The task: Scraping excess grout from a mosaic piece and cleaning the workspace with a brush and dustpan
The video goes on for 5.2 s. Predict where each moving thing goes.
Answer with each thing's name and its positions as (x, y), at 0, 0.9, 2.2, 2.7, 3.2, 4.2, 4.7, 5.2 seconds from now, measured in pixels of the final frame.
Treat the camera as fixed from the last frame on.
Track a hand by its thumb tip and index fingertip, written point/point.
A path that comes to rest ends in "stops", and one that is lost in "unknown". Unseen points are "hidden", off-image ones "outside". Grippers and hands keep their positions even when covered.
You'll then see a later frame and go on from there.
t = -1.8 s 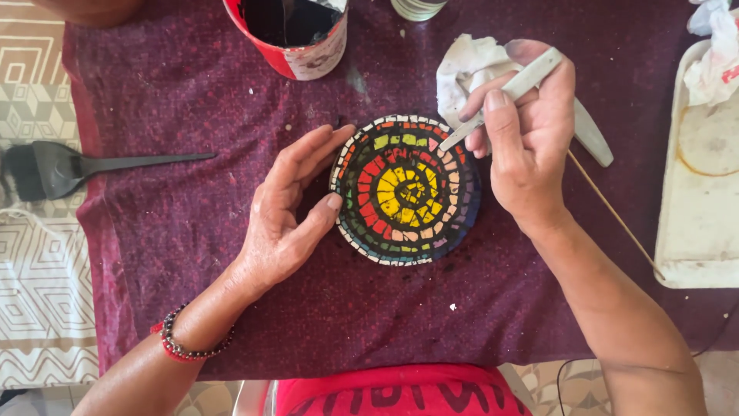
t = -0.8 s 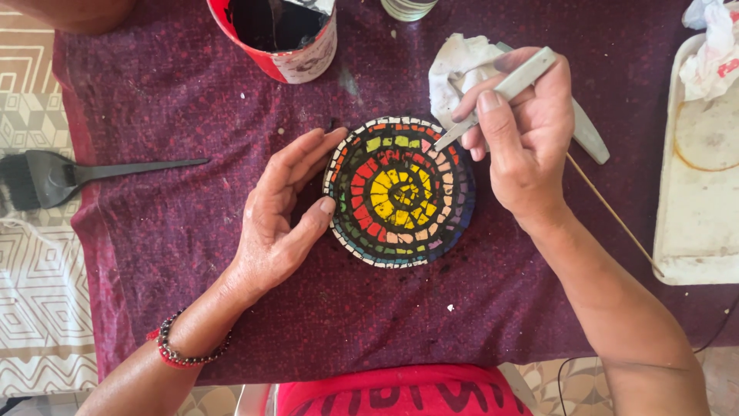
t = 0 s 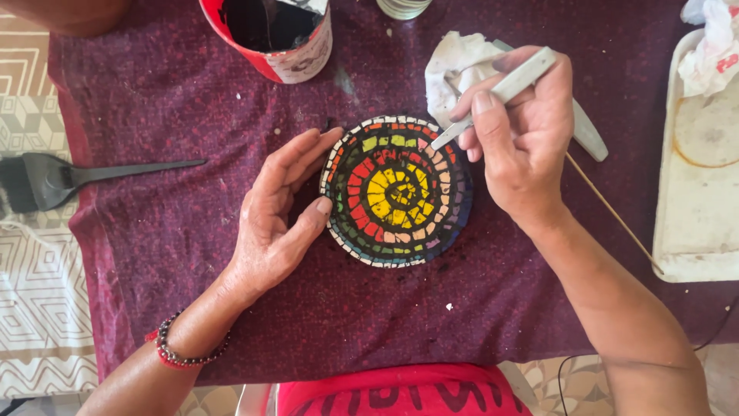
slim grey scraping tool: (495, 97) (507, 98) (498, 112) (510, 107) (511, 103) (512, 104) (503, 117) (497, 118)
right hand: (485, 91)/(504, 77) (501, 87)/(512, 75) (487, 104)/(501, 95) (501, 95)/(514, 89) (506, 90)/(514, 84) (507, 91)/(518, 84) (495, 100)/(501, 96) (490, 108)/(496, 101)

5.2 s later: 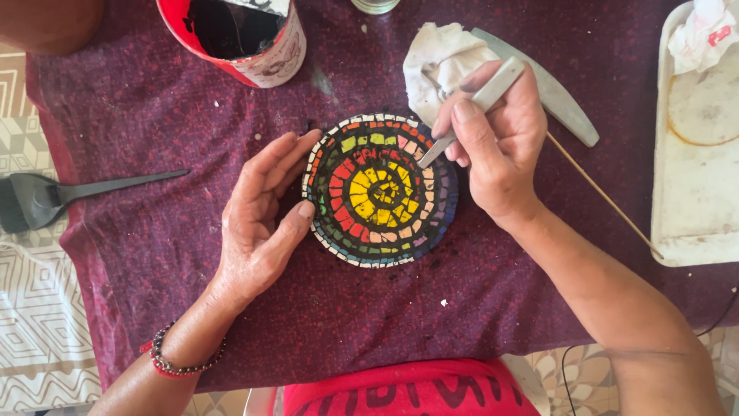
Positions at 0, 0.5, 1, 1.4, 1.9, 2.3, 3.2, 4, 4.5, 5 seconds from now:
slim grey scraping tool: (472, 111) (477, 114) (487, 112) (475, 121) (480, 116) (473, 121) (469, 134) (472, 133) (520, 124) (516, 156)
left hand: (308, 206)/(292, 142) (308, 205)/(292, 142) (307, 205)/(292, 142) (308, 205)/(292, 142) (307, 205)/(291, 142) (308, 205)/(293, 142) (308, 205)/(291, 142) (306, 206)/(290, 142) (342, 237)/(343, 183) (452, 330)/(443, 229)
right hand: (464, 101)/(471, 93) (470, 101)/(478, 99) (480, 94)/(486, 89) (464, 108)/(468, 105) (471, 100)/(478, 95) (464, 108)/(467, 104) (453, 127)/(449, 120) (455, 122)/(449, 116) (495, 128)/(492, 120) (505, 160)/(499, 149)

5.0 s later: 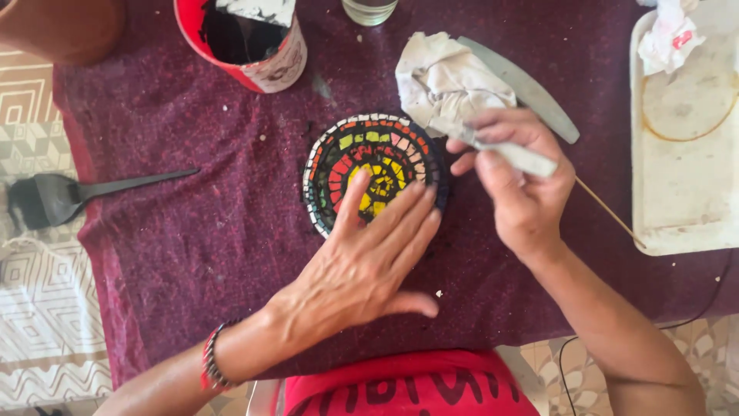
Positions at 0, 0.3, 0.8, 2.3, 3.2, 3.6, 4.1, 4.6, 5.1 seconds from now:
slim grey scraping tool: (494, 147) (468, 233) (454, 233) (454, 230) (455, 233) (451, 228) (442, 231) (429, 213) (431, 212)
left hand: (443, 311)/(433, 218) (405, 271)/(399, 230) (391, 257)/(404, 226) (387, 252)/(404, 226) (390, 253)/(405, 226) (388, 253)/(405, 226) (390, 250)/(405, 224) (386, 252)/(403, 223) (383, 252)/(402, 224)
right hand: (485, 150)/(480, 141) (446, 227)/(453, 225) (435, 233)/(444, 229) (433, 226)/(445, 223) (434, 227)/(446, 227) (430, 226)/(441, 222) (423, 228)/(432, 225) (411, 212)/(415, 209) (412, 211)/(417, 209)

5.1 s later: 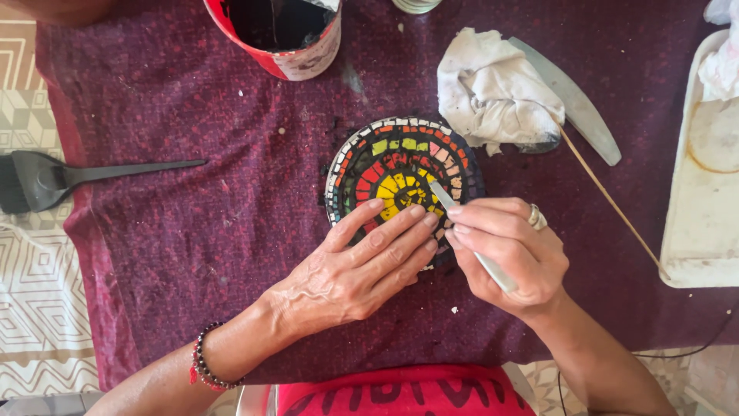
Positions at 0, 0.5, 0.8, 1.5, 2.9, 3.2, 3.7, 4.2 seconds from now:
slim grey scraping tool: (472, 237) (487, 216) (474, 211) (474, 213) (470, 213) stops
right hand: (450, 232)/(458, 232) (460, 209)/(479, 214) (448, 204)/(464, 211) (447, 206)/(460, 212) (446, 211)/(455, 212) stops

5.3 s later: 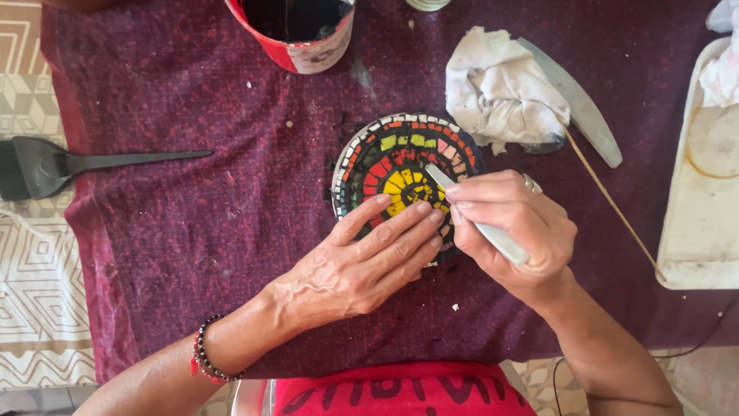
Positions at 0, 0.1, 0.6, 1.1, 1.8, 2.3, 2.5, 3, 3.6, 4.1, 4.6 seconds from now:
slim grey scraping tool: (476, 214) (476, 215) (473, 214) (486, 219) (455, 215) (458, 222) (455, 220) (453, 220) (453, 222) (457, 225) (463, 217)
right hand: (452, 212)/(460, 210) (452, 212)/(463, 211) (453, 213)/(460, 212) (458, 212)/(471, 216) (432, 217)/(441, 214) (433, 223)/(440, 220) (433, 221)/(441, 218) (428, 223)/(434, 218) (429, 224)/(436, 220) (433, 227)/(440, 220) (437, 218)/(447, 214)

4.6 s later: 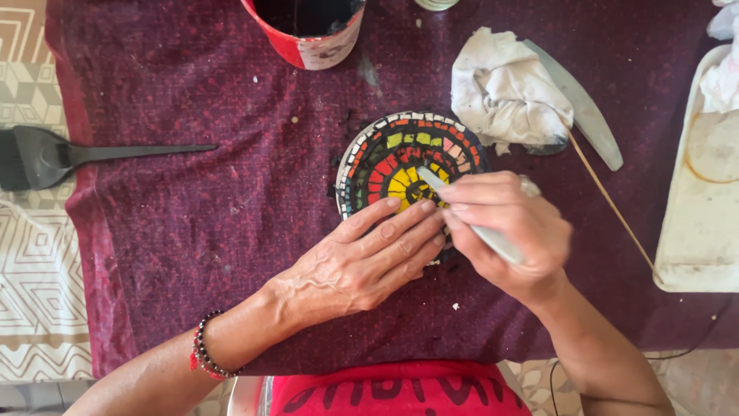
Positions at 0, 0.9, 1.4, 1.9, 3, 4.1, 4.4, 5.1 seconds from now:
slim grey scraping tool: (469, 215) (490, 245) (471, 237) (465, 235) stops
left hand: (422, 267)/(443, 238) (411, 264)/(440, 242) (410, 266)/(430, 246) stops
right hand: (443, 215)/(453, 212) (465, 240)/(479, 239) (449, 237)/(460, 235) (442, 235)/(454, 234) stops

